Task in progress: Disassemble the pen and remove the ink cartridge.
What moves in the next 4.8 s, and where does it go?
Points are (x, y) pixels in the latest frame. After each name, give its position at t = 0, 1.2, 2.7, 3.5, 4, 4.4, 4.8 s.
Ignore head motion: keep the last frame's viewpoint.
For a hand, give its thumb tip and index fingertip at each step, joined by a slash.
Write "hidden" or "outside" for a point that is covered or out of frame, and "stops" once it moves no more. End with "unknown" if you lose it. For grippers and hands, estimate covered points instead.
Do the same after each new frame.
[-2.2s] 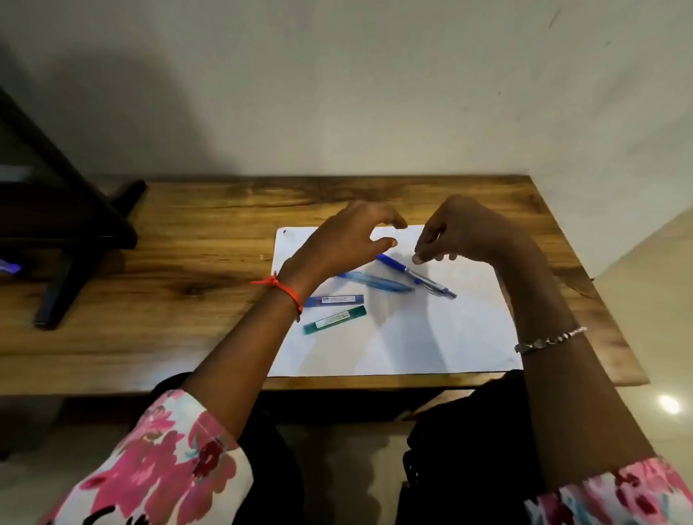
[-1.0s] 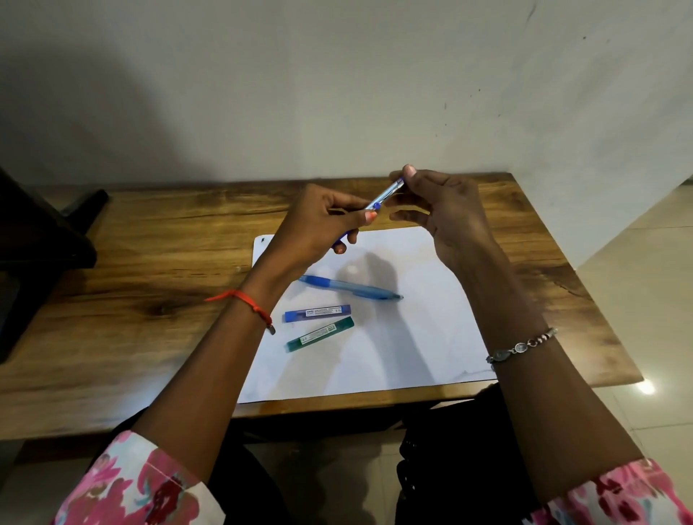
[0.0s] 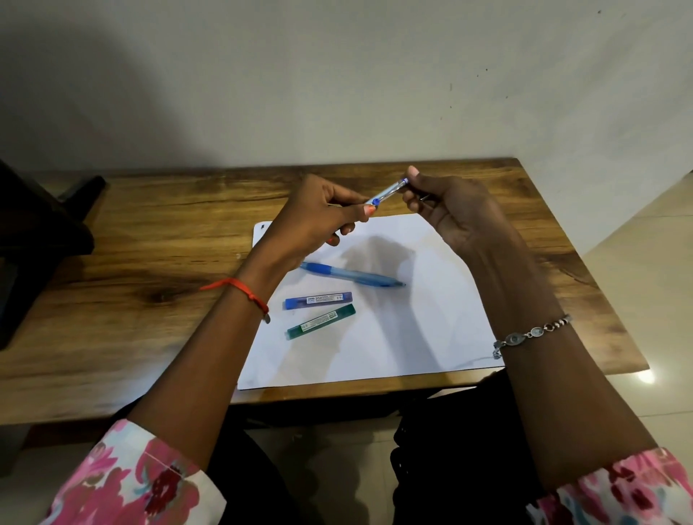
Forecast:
blue and silver mechanical pencil: (370, 205) (355, 228) (370, 252) (356, 260) stops
silver pencil end cap: (424, 198) hidden (426, 261) stops
small gray pencil eraser: (406, 181) hidden (412, 263) stops
green lead refill case: (321, 320) (321, 320) (321, 320) (321, 320) (315, 323) (338, 232) (364, 217)
green lead case cap: (350, 310) (350, 310) (350, 310) (350, 310) (362, 270) (372, 235) (384, 194)
left hand: (371, 207)/(376, 204) (357, 230)/(355, 214) (372, 253)/(373, 239) (353, 222)/(353, 213) (353, 218)/(354, 209) (356, 207)/(364, 220) (361, 204)/(381, 220)
right hand: (403, 173)/(404, 181) (418, 267)/(412, 255) (428, 259)/(421, 246) (348, 299)/(341, 291) (324, 321)/(315, 309) (363, 243)/(350, 227) (387, 207)/(370, 196)

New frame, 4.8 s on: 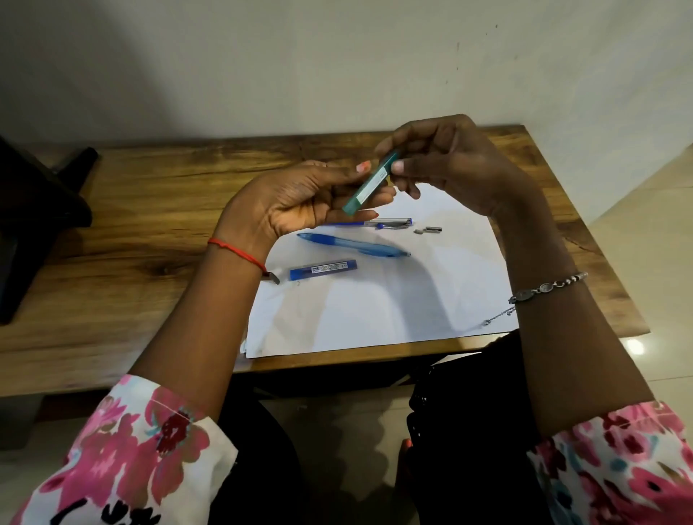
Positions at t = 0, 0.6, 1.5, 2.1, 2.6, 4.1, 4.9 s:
green lead refill case: (370, 184) (364, 200) (359, 201) (356, 194) (352, 192) (357, 206) (354, 188)
green lead case cap: (392, 158) (384, 176) hidden hidden hidden hidden hidden
left hand: (367, 171)/(388, 185) (369, 186)/(389, 193) (368, 190)/(381, 201) (365, 184)/(377, 203) (361, 183)/(371, 202) (364, 189)/(378, 192) (360, 171)/(380, 176)
right hand: (394, 173)/(376, 162) (390, 172)/(385, 172) (391, 186)/(383, 187) (390, 199)/(377, 199) (386, 199)/(374, 204) (379, 156)/(404, 179) (401, 117)/(416, 147)

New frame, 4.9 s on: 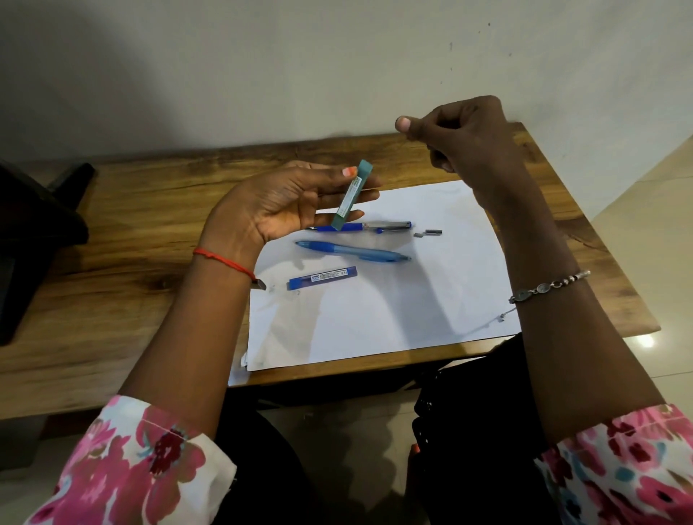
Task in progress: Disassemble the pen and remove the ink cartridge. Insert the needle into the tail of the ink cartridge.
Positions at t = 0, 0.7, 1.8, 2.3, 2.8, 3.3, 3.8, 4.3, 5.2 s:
blue and silver mechanical pencil: (363, 227) (363, 227) (363, 227) (363, 227) (363, 227) (363, 227) (363, 227) (377, 226) (375, 234)
green lead refill case: (351, 195) (346, 202) (350, 208) (347, 213) (353, 251) (352, 296) stops
green lead case cap: hidden (413, 136) (374, 176) (369, 188) (373, 231) (380, 282) stops
left hand: (356, 178)/(376, 182) (352, 186)/(370, 189) (357, 196)/(372, 201) (358, 201)/(372, 207) (346, 187)/(355, 195) (349, 191)/(357, 198) (366, 194)/(375, 199) (380, 232)/(379, 218) (375, 233)/(372, 227)
right hand: (395, 121)/(412, 151) (419, 140)/(402, 127) (368, 185)/(358, 167) (370, 198)/(359, 169) (374, 249)/(362, 235) (379, 276)/(373, 262) (382, 180)/(381, 182) (422, 139)/(420, 145) (420, 128)/(415, 132)

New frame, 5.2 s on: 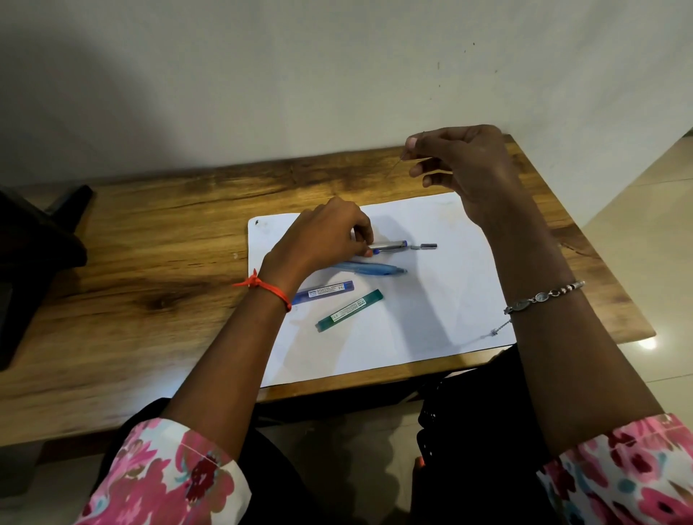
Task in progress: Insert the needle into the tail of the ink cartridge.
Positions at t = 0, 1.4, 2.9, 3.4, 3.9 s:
blue and silver mechanical pencil: (371, 248) (368, 190) stops
small gray pencil eraser: (414, 247) (414, 247) (416, 249) (410, 206) (400, 136)
left hand: (371, 246)/(368, 240) (369, 201)/(367, 182) stops
right hand: (412, 144)/(408, 148) (426, 99)/(427, 97) (415, 252)/(409, 241) (405, 242)/(410, 233) (402, 140)/(395, 124)

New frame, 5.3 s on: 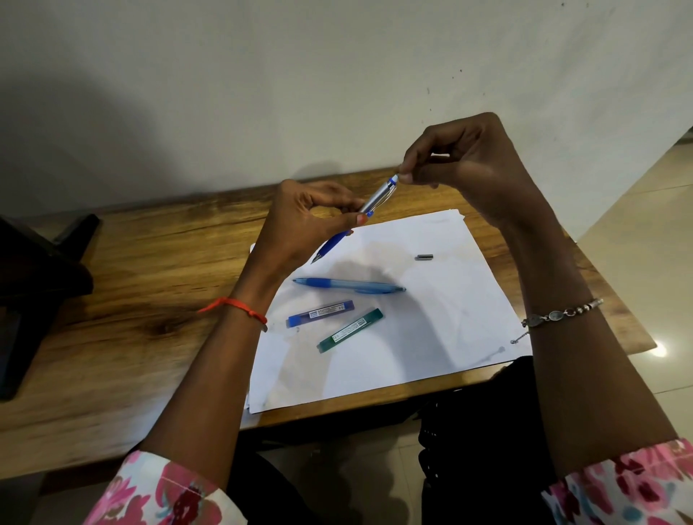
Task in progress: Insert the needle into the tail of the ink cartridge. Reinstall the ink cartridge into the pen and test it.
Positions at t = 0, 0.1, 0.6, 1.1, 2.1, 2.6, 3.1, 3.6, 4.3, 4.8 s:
blue and silver mechanical pencil: (357, 218) (358, 218) (361, 210) (358, 201) (361, 208) (360, 208) (363, 206) (377, 187) (436, 157) (454, 148)
silver pencil end cap: (424, 257) (424, 257) (424, 257) (425, 258) (396, 141) (396, 143) (390, 146) (389, 112) (468, 79) (496, 65)
small gray pencil eraser: (398, 174) (400, 175) (393, 152) (385, 137) hidden hidden hidden hidden hidden hidden
left hand: (364, 216)/(366, 190) (365, 216)/(365, 188) (364, 208)/(368, 182) (359, 200)/(364, 176) (365, 209)/(369, 181) (365, 206)/(370, 181) (365, 206)/(370, 180) (373, 188)/(374, 151) (386, 238)/(402, 245) (391, 243)/(411, 245)
right hand: (403, 181)/(401, 173) (401, 184)/(400, 174) (404, 214)/(402, 195) (426, 252)/(423, 249) (398, 147)/(393, 128) (400, 146)/(395, 127) (393, 149)/(386, 126) (382, 136)/(370, 109) (459, 68)/(454, 121) (485, 59)/(468, 106)

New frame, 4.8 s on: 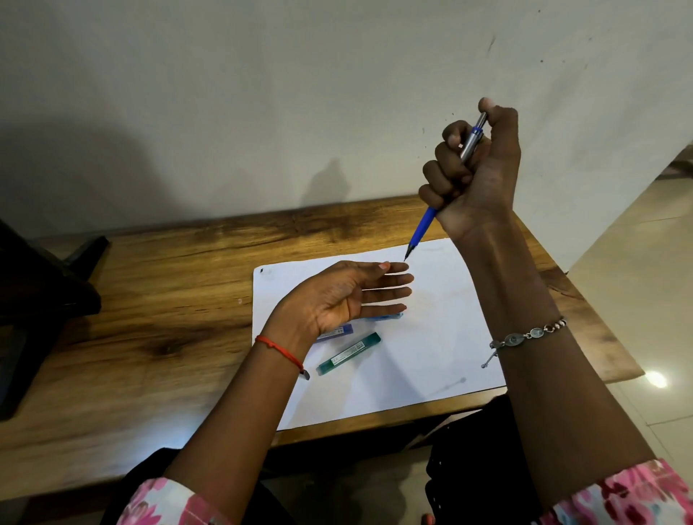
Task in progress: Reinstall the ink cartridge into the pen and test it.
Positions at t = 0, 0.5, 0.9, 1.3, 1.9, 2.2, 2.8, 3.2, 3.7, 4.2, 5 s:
blue and silver mechanical pencil: (447, 185) (454, 183) (451, 188) (454, 180) (457, 179) (461, 173) (443, 171) (443, 173) (462, 165) (460, 169) (435, 198)
silver pencil end cap: (482, 119) (493, 118) (486, 126) (491, 115) (497, 115) (513, 107) (487, 98) (488, 100) (516, 94) (516, 105) (490, 172)
left hand: (389, 269)/(408, 272) (392, 266)/(409, 269) (391, 267)/(409, 268) (392, 272)/(410, 269) (392, 270)/(409, 267) (392, 269)/(409, 267) (393, 268)/(407, 268) (393, 268)/(408, 267) (387, 258)/(404, 266) (384, 253)/(398, 254) (347, 222)/(373, 229)
right hand: (473, 110)/(459, 150) (483, 108)/(460, 145) (481, 112)/(459, 147) (483, 105)/(458, 144) (487, 106)/(462, 141) (503, 96)/(480, 130) (477, 87)/(459, 133) (477, 87)/(464, 131) (509, 82)/(480, 123) (507, 95)/(481, 132) (487, 156)/(477, 176)

